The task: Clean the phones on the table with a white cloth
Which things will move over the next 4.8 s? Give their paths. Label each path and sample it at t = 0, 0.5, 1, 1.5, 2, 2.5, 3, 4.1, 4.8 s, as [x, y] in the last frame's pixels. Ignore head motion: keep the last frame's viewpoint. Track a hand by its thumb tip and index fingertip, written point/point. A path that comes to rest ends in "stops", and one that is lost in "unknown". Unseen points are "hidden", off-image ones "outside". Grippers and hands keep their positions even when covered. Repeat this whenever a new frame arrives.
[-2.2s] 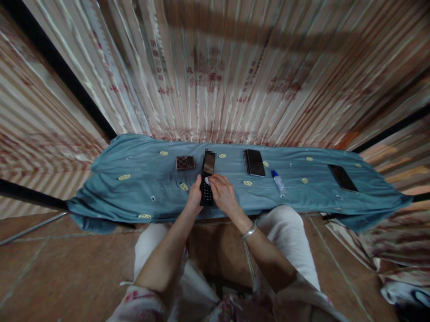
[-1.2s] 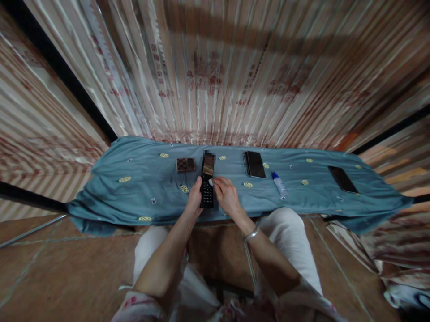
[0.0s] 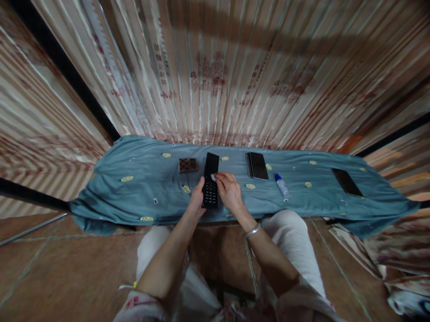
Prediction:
black flip phone: [211, 180] [211, 178] [211, 179] [207, 178] [211, 179] [206, 176] [201, 175] [211, 180] [207, 176]
white cloth: [214, 177] [208, 183] [215, 179] [210, 191] [211, 182] [200, 196] [208, 196] [219, 176] [223, 201]
left hand: [204, 176]/[213, 179] [206, 176]/[211, 181] [206, 175]/[213, 179] [201, 174]/[207, 181] [201, 172]/[210, 180] [198, 173]/[206, 181] [195, 174]/[205, 174] [206, 179]/[215, 181] [203, 174]/[212, 173]
right hand: [219, 179]/[212, 176] [214, 184]/[207, 181] [220, 181]/[213, 179] [215, 193]/[208, 189] [214, 183]/[208, 181] [203, 200]/[196, 197] [215, 200]/[206, 193] [222, 178]/[217, 176] [228, 197]/[223, 193]

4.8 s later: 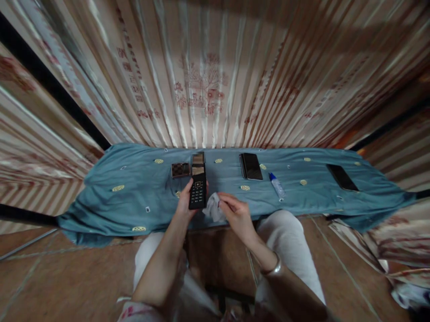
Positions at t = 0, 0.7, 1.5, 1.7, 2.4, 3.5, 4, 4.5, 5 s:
black flip phone: [198, 182] [225, 180] [228, 179] [230, 179] [229, 181] [230, 179] [230, 179] [233, 179] [237, 187]
white cloth: [214, 207] [235, 182] [232, 180] [227, 180] [226, 177] [231, 181] [231, 180] [237, 173] [242, 166]
left hand: [194, 180]/[203, 178] [220, 179]/[228, 181] [224, 175]/[229, 179] [227, 177]/[229, 182] [222, 176]/[229, 181] [226, 174]/[230, 180] [226, 174]/[230, 181] [228, 178]/[234, 185] [237, 188]/[235, 186]
right hand: [219, 203]/[213, 198] [236, 180]/[230, 179] [234, 183]/[229, 180] [231, 182]/[224, 180] [229, 179]/[224, 179] [235, 182]/[228, 181] [234, 182]/[229, 182] [231, 184]/[223, 181] [246, 168]/[240, 166]

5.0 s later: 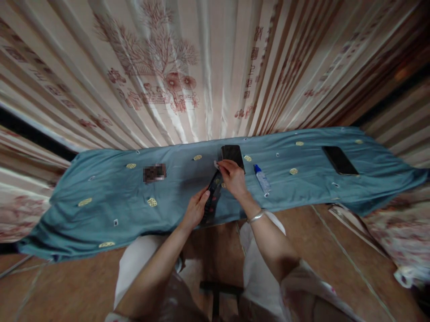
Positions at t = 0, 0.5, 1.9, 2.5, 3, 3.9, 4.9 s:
black flip phone: [213, 189] [209, 192] [186, 181] [187, 183] [203, 190] [207, 193] [193, 199]
white cloth: [217, 165] [222, 172] [199, 204] [188, 202] [200, 180] [224, 167] [196, 199]
left hand: [211, 191]/[213, 187] [208, 189]/[211, 190] [178, 178]/[190, 174] [174, 180]/[191, 179] [191, 183]/[206, 180] [199, 189]/[215, 190] [182, 184]/[192, 185]
right hand: [221, 166]/[215, 164] [222, 164]/[221, 163] [196, 195]/[195, 198] [193, 204]/[183, 200] [205, 182]/[197, 177] [221, 167]/[223, 163] [203, 202]/[193, 195]

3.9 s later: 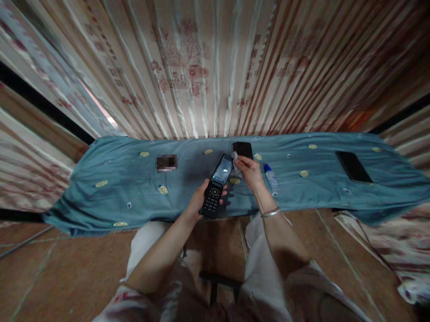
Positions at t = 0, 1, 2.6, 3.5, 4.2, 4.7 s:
black flip phone: [216, 185] [202, 189] [215, 183] [214, 189] [212, 187] [210, 188]
white cloth: [236, 161] [207, 189] [223, 174] [215, 172] [216, 171] [210, 175]
left hand: [209, 180]/[224, 183] [192, 175]/[203, 176] [212, 180]/[204, 167] [217, 186]/[217, 176] [210, 180]/[215, 181] [209, 179]/[211, 180]
right hand: [233, 161]/[234, 157] [214, 192]/[205, 185] [218, 174]/[219, 179] [218, 176]/[211, 168] [217, 174]/[210, 169] [215, 178]/[209, 172]

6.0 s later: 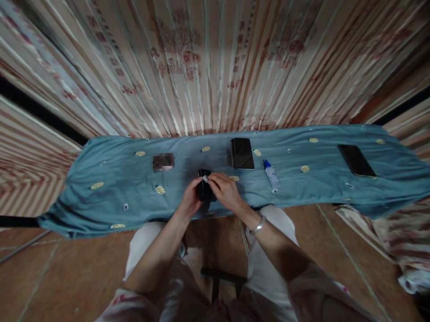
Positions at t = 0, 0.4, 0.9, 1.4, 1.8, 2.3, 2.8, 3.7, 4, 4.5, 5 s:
black flip phone: [204, 186] [212, 189] [214, 190] [210, 184] [200, 176] [202, 178] [212, 190] [210, 183] [211, 182] [208, 183] [208, 184]
white cloth: [206, 179] [210, 174] [220, 178] [209, 169] [200, 183] [209, 178] [207, 173] hidden hidden hidden [204, 193]
left hand: [204, 178]/[205, 178] [216, 185]/[214, 175] [215, 186]/[214, 176] [208, 178]/[210, 176] [198, 171]/[199, 177] [197, 170]/[202, 172] [212, 182]/[216, 183] [210, 177]/[206, 173] [212, 180]/[204, 168] [207, 176]/[205, 171] [207, 176]/[204, 170]
right hand: [210, 179]/[204, 180] [216, 173]/[211, 172] [216, 171]/[213, 170] [214, 177]/[205, 170] [210, 188]/[199, 185] [214, 182]/[205, 177] [213, 177]/[204, 170] [212, 171]/[206, 175] [210, 171]/[204, 172] [208, 174]/[203, 175] [207, 175]/[204, 178]

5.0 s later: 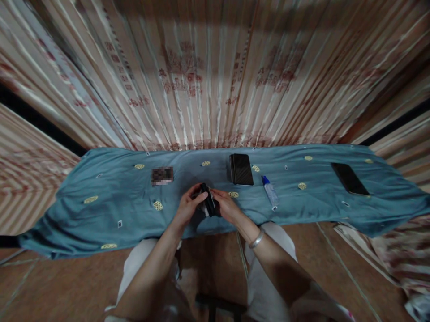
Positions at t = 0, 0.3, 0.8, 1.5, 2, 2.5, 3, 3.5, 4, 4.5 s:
black flip phone: [209, 200] [205, 200] [201, 198] [196, 191] [194, 193] [200, 198] [196, 192] [197, 192] [197, 191] [201, 196]
left hand: [208, 193]/[205, 185] [202, 191]/[206, 190] [195, 186]/[197, 188] [195, 185]/[196, 186] [197, 188]/[193, 179] [198, 189]/[196, 180] [192, 184]/[189, 179] [188, 182]/[192, 185] [191, 182]/[193, 182] [196, 186]/[198, 181]
right hand: [208, 191]/[205, 193] [206, 196]/[203, 197] [206, 201]/[205, 205] [205, 200]/[203, 202] [202, 201]/[201, 206] [201, 200]/[199, 206] [201, 197]/[200, 202] [204, 198]/[206, 200] [205, 198]/[202, 199] [202, 201]/[198, 197]

